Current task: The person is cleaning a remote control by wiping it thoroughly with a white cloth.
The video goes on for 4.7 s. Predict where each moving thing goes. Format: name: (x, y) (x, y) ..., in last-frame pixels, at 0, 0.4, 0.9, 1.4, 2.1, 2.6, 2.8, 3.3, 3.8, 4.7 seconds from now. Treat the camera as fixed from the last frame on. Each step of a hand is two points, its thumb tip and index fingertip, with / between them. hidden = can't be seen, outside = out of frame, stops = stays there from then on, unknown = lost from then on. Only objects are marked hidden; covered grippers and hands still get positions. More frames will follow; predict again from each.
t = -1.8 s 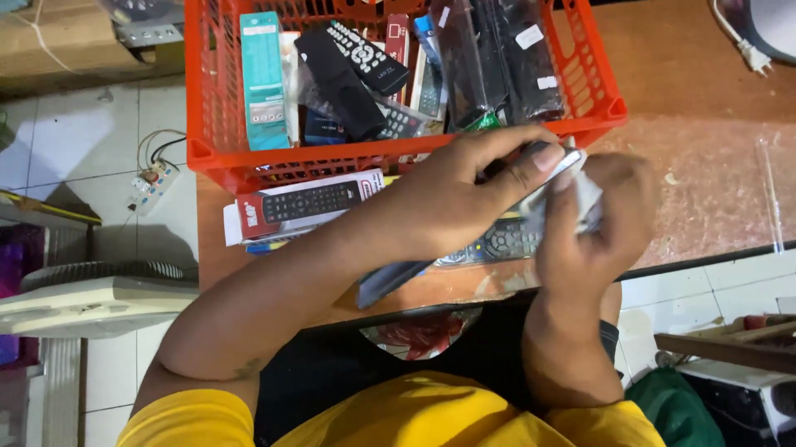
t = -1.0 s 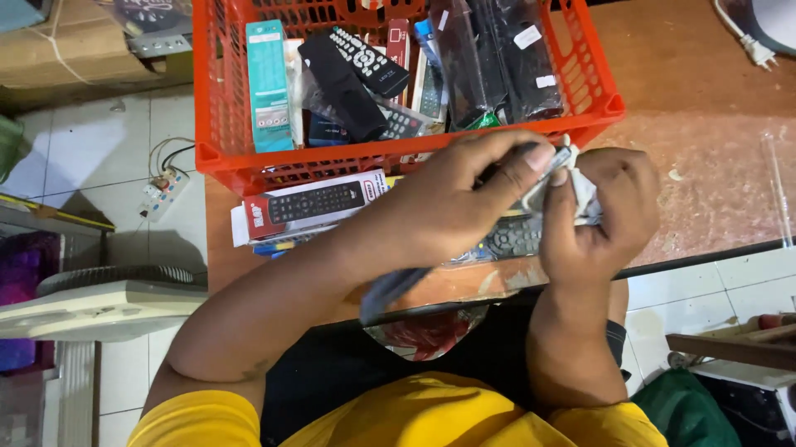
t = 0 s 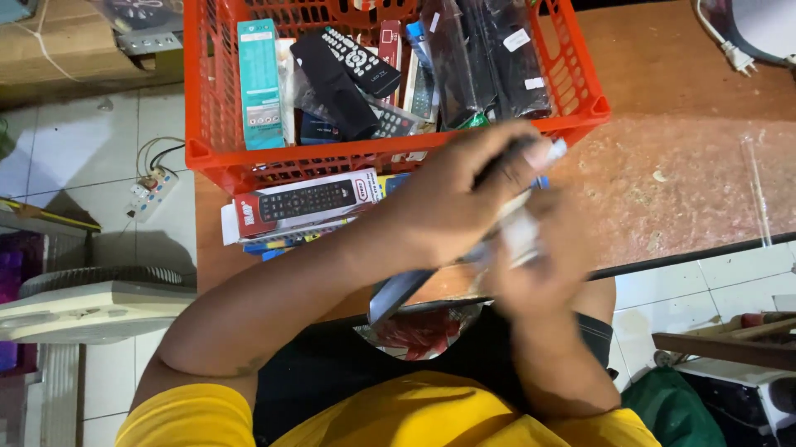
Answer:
long black remote control in plastic wrap: (466, 236) (446, 216) (441, 192) (448, 188) (463, 213) (467, 230) (475, 246) (475, 248) (475, 250) (464, 238)
white cloth: (519, 232) (412, 295) (385, 308) (439, 276) (464, 261) (476, 266) (588, 209) (580, 214) (584, 210) (518, 240)
left hand: (538, 149)/(544, 132) (522, 131)/(529, 108) (501, 98)/(521, 75) (498, 93)/(518, 76) (525, 130)/(541, 114) (535, 152)/(547, 134) (551, 166)/(551, 146) (549, 172)/(566, 152) (551, 167)/(560, 155) (540, 155)/(551, 128)
right hand: (489, 233)/(500, 224) (406, 291)/(417, 278) (374, 300)/(379, 292) (414, 276)/(427, 258) (450, 253)/(464, 242) (459, 260)/(488, 246) (571, 192)/(587, 191) (555, 196)/(568, 193) (564, 193)/(575, 189) (487, 229)/(515, 216)

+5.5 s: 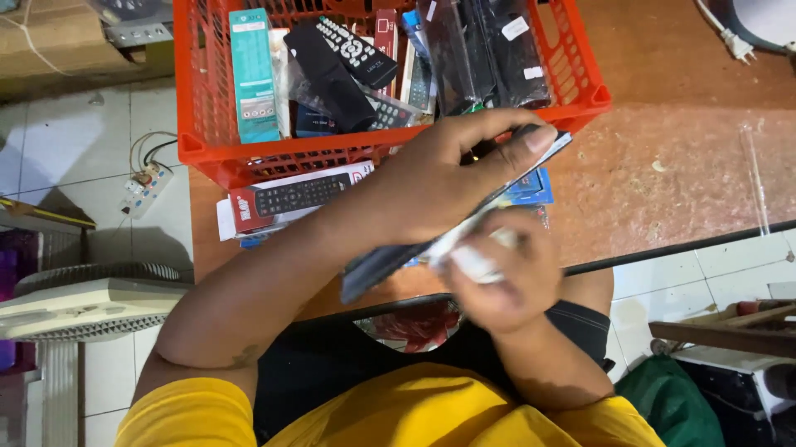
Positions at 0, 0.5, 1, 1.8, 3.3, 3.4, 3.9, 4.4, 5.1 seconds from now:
white cloth: (473, 255) (506, 231) (571, 200) (501, 229) (525, 216) (491, 237) (522, 219) (481, 244) (527, 208)
left hand: (539, 143)/(551, 122) (537, 136)/(551, 121) (549, 143)/(565, 145) (537, 135)/(550, 109) (536, 130)/(538, 113) (536, 128)/(538, 112) (539, 135)/(539, 115) (538, 136)/(542, 124) (530, 134)/(550, 123)
right hand: (464, 235)/(481, 226) (491, 209)/(516, 201) (547, 185)/(559, 185) (491, 201)/(503, 192) (497, 202)/(511, 192) (484, 214)/(499, 204) (488, 214)/(510, 200) (471, 225)/(498, 215) (505, 195)/(517, 192)

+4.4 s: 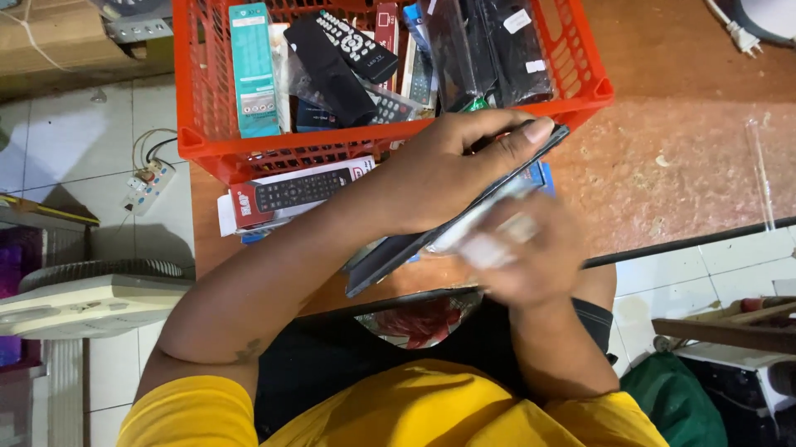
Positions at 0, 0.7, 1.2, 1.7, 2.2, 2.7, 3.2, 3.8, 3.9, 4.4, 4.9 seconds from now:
long black remote control in plastic wrap: (458, 215) (457, 211) (456, 210) (457, 197) (469, 211) (461, 188) (492, 207) (500, 211) (499, 208) (463, 151) (455, 134)
white cloth: (483, 242) (528, 206) (474, 247) (592, 170) (532, 212) (466, 242) (565, 190) (576, 184) (540, 203) (462, 228) (463, 241)
left hand: (540, 133)/(544, 121) (532, 131)/(552, 121) (533, 132)/(550, 132) (528, 114)/(548, 95) (534, 121)/(552, 140) (522, 92)/(540, 96) (549, 137)/(571, 112) (555, 144)/(586, 117) (554, 146)/(584, 114) (480, 71)/(530, 39) (421, 59)/(437, 7)
right hand: (473, 223)/(499, 213) (507, 193)/(518, 190) (458, 235)/(468, 228) (599, 140)/(612, 146) (511, 197)/(537, 191) (425, 258)/(456, 239) (523, 187)/(567, 171) (566, 173)/(583, 162) (558, 172)/(568, 152) (442, 212)/(467, 190) (441, 223)/(455, 213)

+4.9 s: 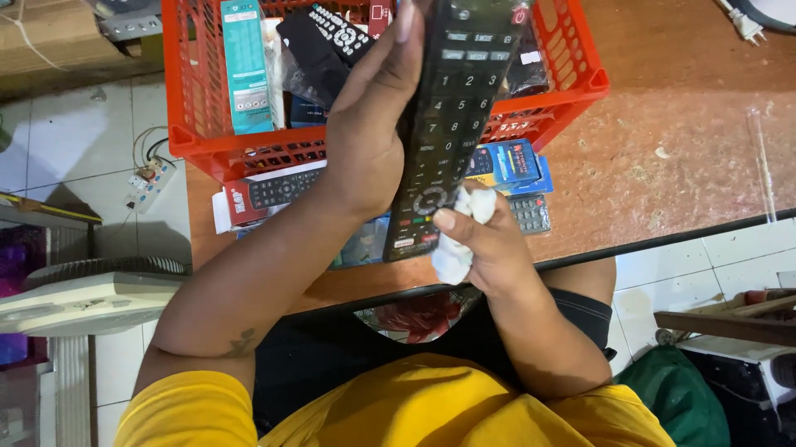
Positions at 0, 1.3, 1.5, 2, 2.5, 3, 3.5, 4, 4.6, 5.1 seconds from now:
long black remote control in plastic wrap: (448, 124) (386, 105) (377, 98) (389, 102) (406, 99) (422, 101) (434, 115) (456, 108) (486, 126) (505, 145)
white cloth: (460, 233) (472, 219) (496, 196) (483, 192) (460, 211) (460, 213) (494, 180) (460, 243) (491, 231) (512, 211)
left hand: (410, 47)/outside outside/(415, 31) (285, 9)/(391, 26) (301, 41)/(357, 3) (349, 61)/outside (380, 97)/(399, 22) (399, 127)/(416, 33) (430, 130)/(463, 41) (467, 154)/(492, 67) (468, 156)/(521, 98)
right hand: (437, 215)/(452, 204) (468, 185)/(469, 171) (535, 187)/(523, 159) (463, 185)/(475, 170) (450, 193)/(462, 180) (447, 193)/(456, 185) (472, 177)/(499, 159) (443, 226)/(458, 210) (470, 222)/(472, 213) (513, 202)/(510, 197)

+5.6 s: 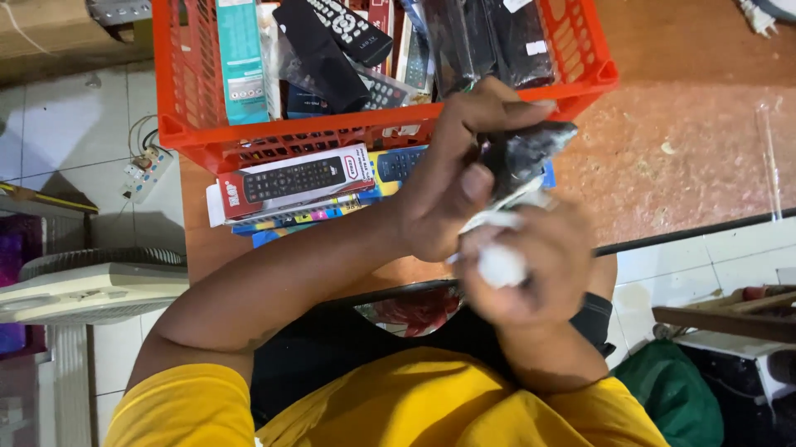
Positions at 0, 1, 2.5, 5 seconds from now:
long black remote control in plastic wrap: (516, 161) (545, 183) (551, 80) (587, 192)
white cloth: (500, 248) (593, 213) (563, 172) (671, 202)
left hand: (482, 177)/(539, 106) (514, 210)/(564, 148) (530, 142)/(536, 12) (570, 229)/(582, 160)
right hand: (488, 231)/(501, 235) (584, 209)/(596, 209) (491, 167)/(587, 136) (674, 220)/(708, 193)

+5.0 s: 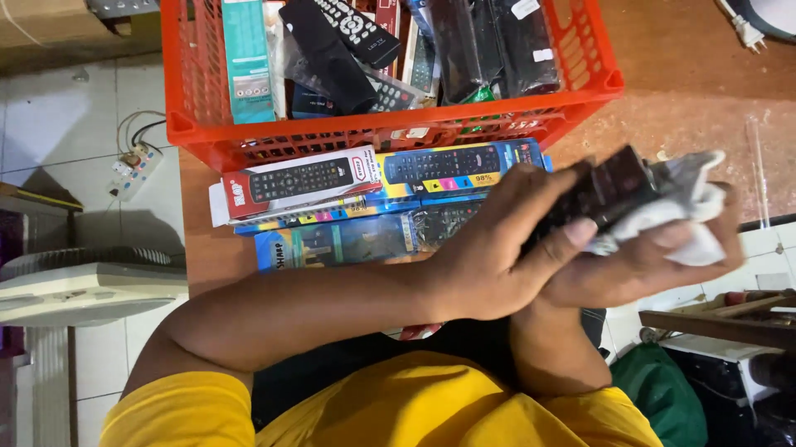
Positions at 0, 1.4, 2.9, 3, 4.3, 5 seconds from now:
long black remote control in plastic wrap: (595, 199) (590, 171) (374, 99) (569, 89) (492, 214) (483, 214)
white cloth: (674, 209) (634, 217) (646, 195) (635, 221) (590, 221) (581, 221)
left hand: (579, 234)/(588, 167) (573, 213)/(589, 147) (332, 3)/(357, 25) (535, 133)/(557, 58) (443, 215)/(466, 156) (432, 214)/(461, 158)
right hand: (678, 227)/(709, 201) (621, 198)/(662, 195) (707, 166)/(702, 149) (691, 233)/(688, 141) (556, 234)/(555, 183) (543, 236)/(543, 181)

